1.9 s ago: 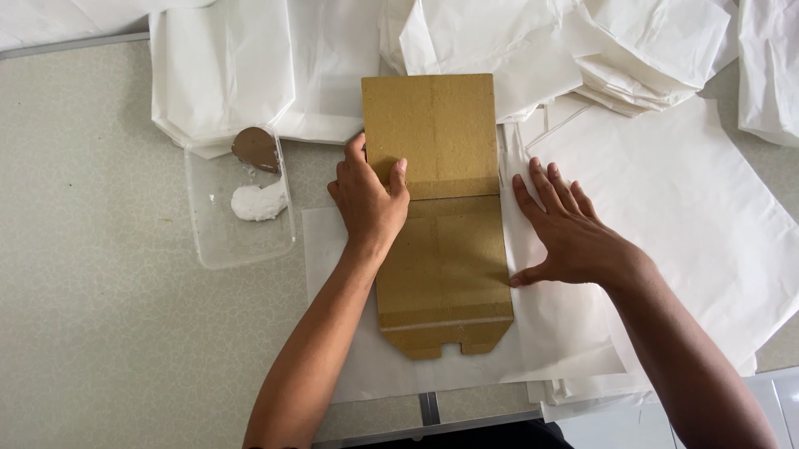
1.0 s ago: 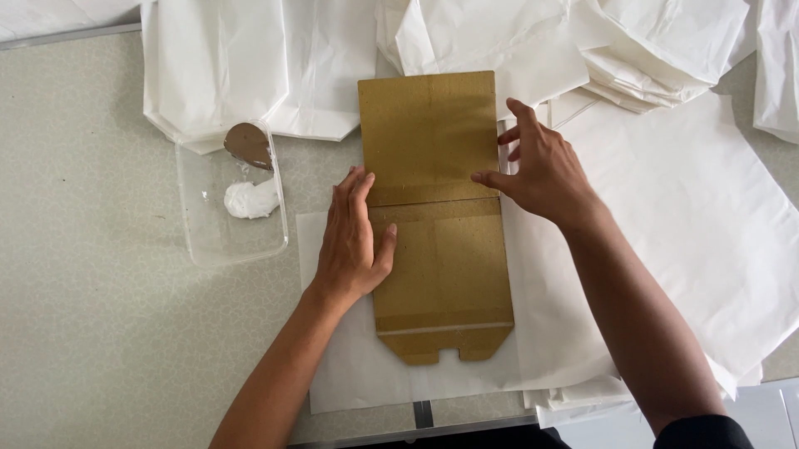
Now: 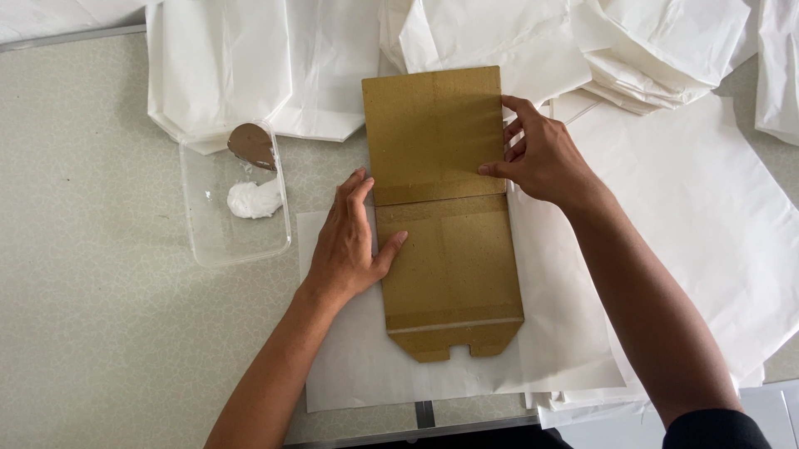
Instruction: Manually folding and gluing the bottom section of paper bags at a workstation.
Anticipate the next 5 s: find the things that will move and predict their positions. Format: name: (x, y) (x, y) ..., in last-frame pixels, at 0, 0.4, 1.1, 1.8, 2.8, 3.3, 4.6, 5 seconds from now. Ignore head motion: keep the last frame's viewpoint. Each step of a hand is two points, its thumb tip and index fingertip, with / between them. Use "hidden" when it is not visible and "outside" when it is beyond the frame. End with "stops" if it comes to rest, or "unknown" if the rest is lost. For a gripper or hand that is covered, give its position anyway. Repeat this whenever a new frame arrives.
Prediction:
small brown cardboard glue spreader: (252, 145) (252, 145) (252, 145) (247, 158) (244, 195) (254, 182) (586, 117) (563, 168)
left hand: (405, 233)/(373, 180) (398, 233)/(378, 183) (425, 224)/(416, 223) (404, 224)/(398, 227) (401, 217)/(402, 223) (409, 222)/(412, 225) (470, 231)/(462, 240) (477, 255)/(472, 231)
right hand: (484, 175)/(505, 103) (484, 177)/(506, 106) (434, 166)/(442, 101) (267, 146)/(258, 137) (264, 179)/(261, 193) (261, 164)/(251, 166) (590, 145)/(600, 159) (583, 185)/(581, 208)

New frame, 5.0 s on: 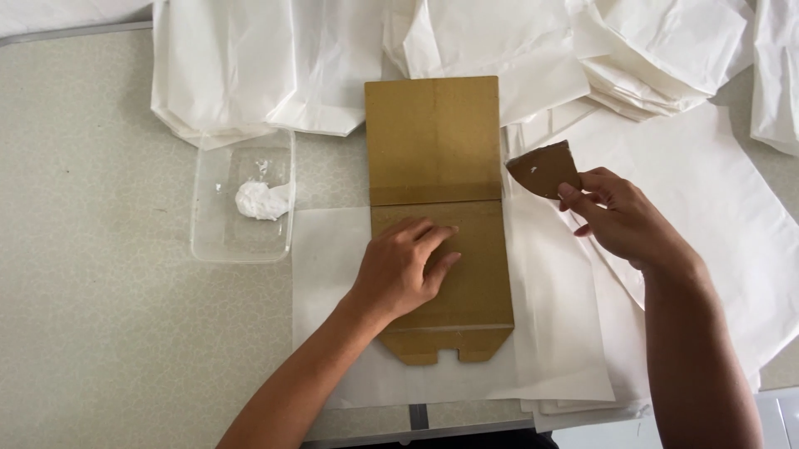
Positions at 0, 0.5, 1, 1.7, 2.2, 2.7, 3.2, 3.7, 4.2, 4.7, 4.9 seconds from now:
small brown cardboard glue spreader: (546, 170) (520, 173) (469, 182) (471, 208) (463, 201) (467, 181) (464, 203) (457, 196) (457, 186) (461, 197) (457, 196)
left hand: (457, 254)/(453, 230) (465, 244)/(459, 231) (468, 312)/(459, 272) (456, 317)/(455, 288) (457, 330)/(453, 309) (465, 302)/(449, 300) (467, 318)/(456, 309) stops
right hand: (565, 186)/(563, 210) (536, 194)/(525, 213) (487, 194)/(478, 218) (476, 205)/(480, 184) (470, 199)/(477, 181) (480, 182)/(481, 162) (471, 200)/(478, 181) (465, 196)/(474, 178) stops

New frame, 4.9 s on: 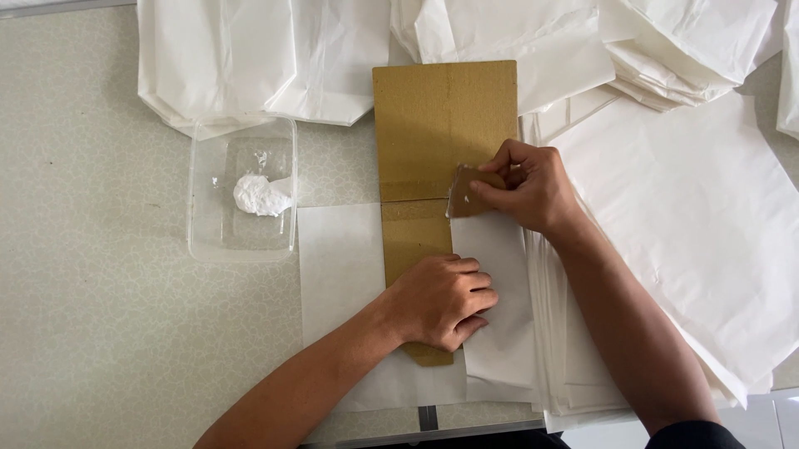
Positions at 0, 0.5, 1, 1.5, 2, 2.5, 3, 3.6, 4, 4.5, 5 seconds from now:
small brown cardboard glue spreader: (473, 192) (474, 178) (477, 195) (490, 203) (477, 200) (488, 195) (467, 164) (476, 198) (479, 225) (478, 262) (496, 240)
left hand: (484, 321)/(470, 313) (483, 322)/(470, 313) (482, 322)/(473, 314) (481, 322)/(469, 319) (482, 322)/(473, 318) (481, 322)/(475, 317) (482, 322)/(476, 319) (487, 326)/(472, 318) (481, 339)/(457, 325) (482, 335)/(462, 325) (487, 343)/(449, 337)
right hand: (477, 190)/(490, 173) (479, 180)/(496, 169) (481, 195)/(496, 179) (497, 200)/(507, 179) (482, 198)/(496, 183) (494, 195)/(506, 164) (480, 169)/(500, 161) (497, 211)/(497, 192) (495, 236)/(494, 245) (500, 276)/(488, 275) (507, 223)/(511, 197)

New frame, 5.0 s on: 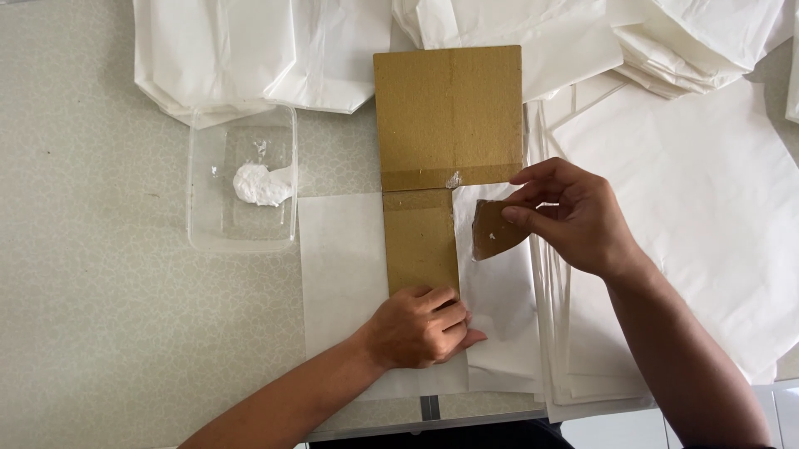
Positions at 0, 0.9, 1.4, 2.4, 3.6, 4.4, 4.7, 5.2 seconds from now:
small brown cardboard glue spreader: (497, 229) (485, 226) (480, 260) (514, 208) (495, 218) (473, 307) (474, 257) (478, 254)
white paper sheet: (462, 292) (462, 293) (464, 297) (440, 303) (461, 299) stops
left hand: (488, 333)/(449, 328) (479, 332)/(457, 323) (486, 317)/(476, 303) (438, 162)/(429, 173) (461, 198)/(433, 170) (453, 200)/(434, 171) stops
right hand: (509, 213)/(513, 186) (488, 211)/(511, 186) (480, 245)/(497, 225) (525, 180)/(552, 164) (498, 197)/(514, 183) (468, 277)/(480, 258) (479, 237)/(498, 224) (482, 244)/(499, 231)

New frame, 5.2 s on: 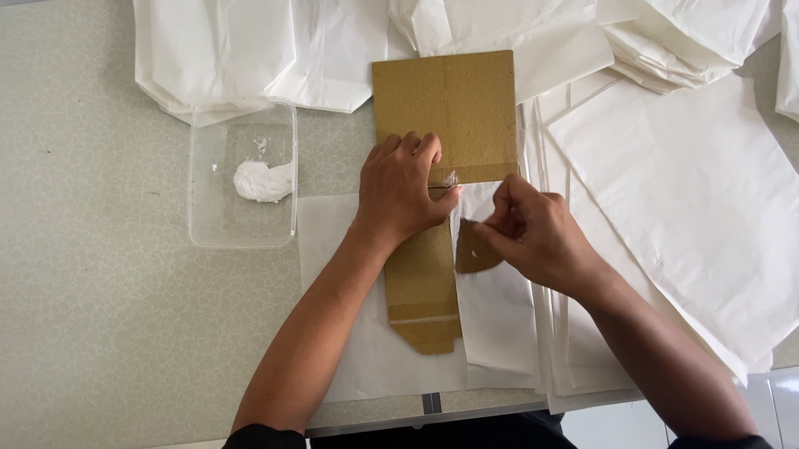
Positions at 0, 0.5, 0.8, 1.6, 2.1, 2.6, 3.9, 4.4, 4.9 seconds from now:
small brown cardboard glue spreader: (478, 247) (483, 294) (482, 303) (479, 254) (472, 250) (479, 233) (484, 254) (484, 347) (483, 328)
right hand: (482, 238)/(498, 224) (481, 281)/(495, 260) (478, 287)/(490, 271) (479, 233)/(491, 214) (470, 230)/(485, 211) (485, 216)/(499, 202) (490, 237)/(492, 218) (475, 325)/(478, 297) (480, 314)/(489, 292)

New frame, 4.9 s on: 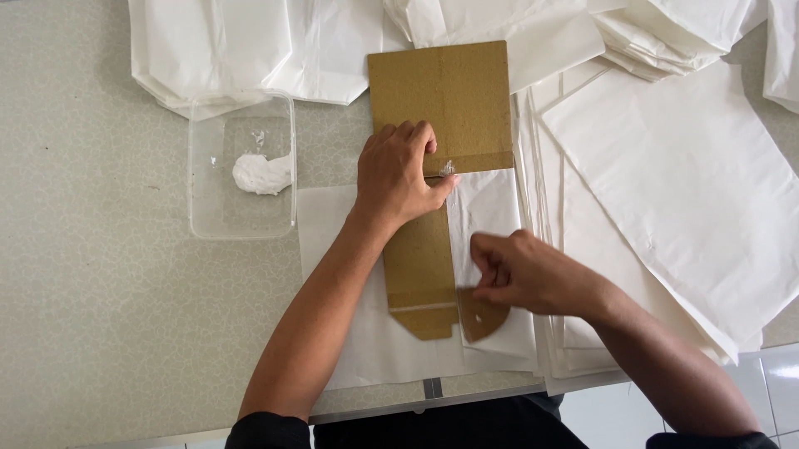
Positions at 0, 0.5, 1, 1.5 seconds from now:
small brown cardboard glue spreader: (481, 313) (475, 218) (482, 288) (488, 257)
right hand: (478, 299)/(486, 277) (480, 204)/(494, 189) (479, 276)/(484, 250) (488, 242)/(490, 223)

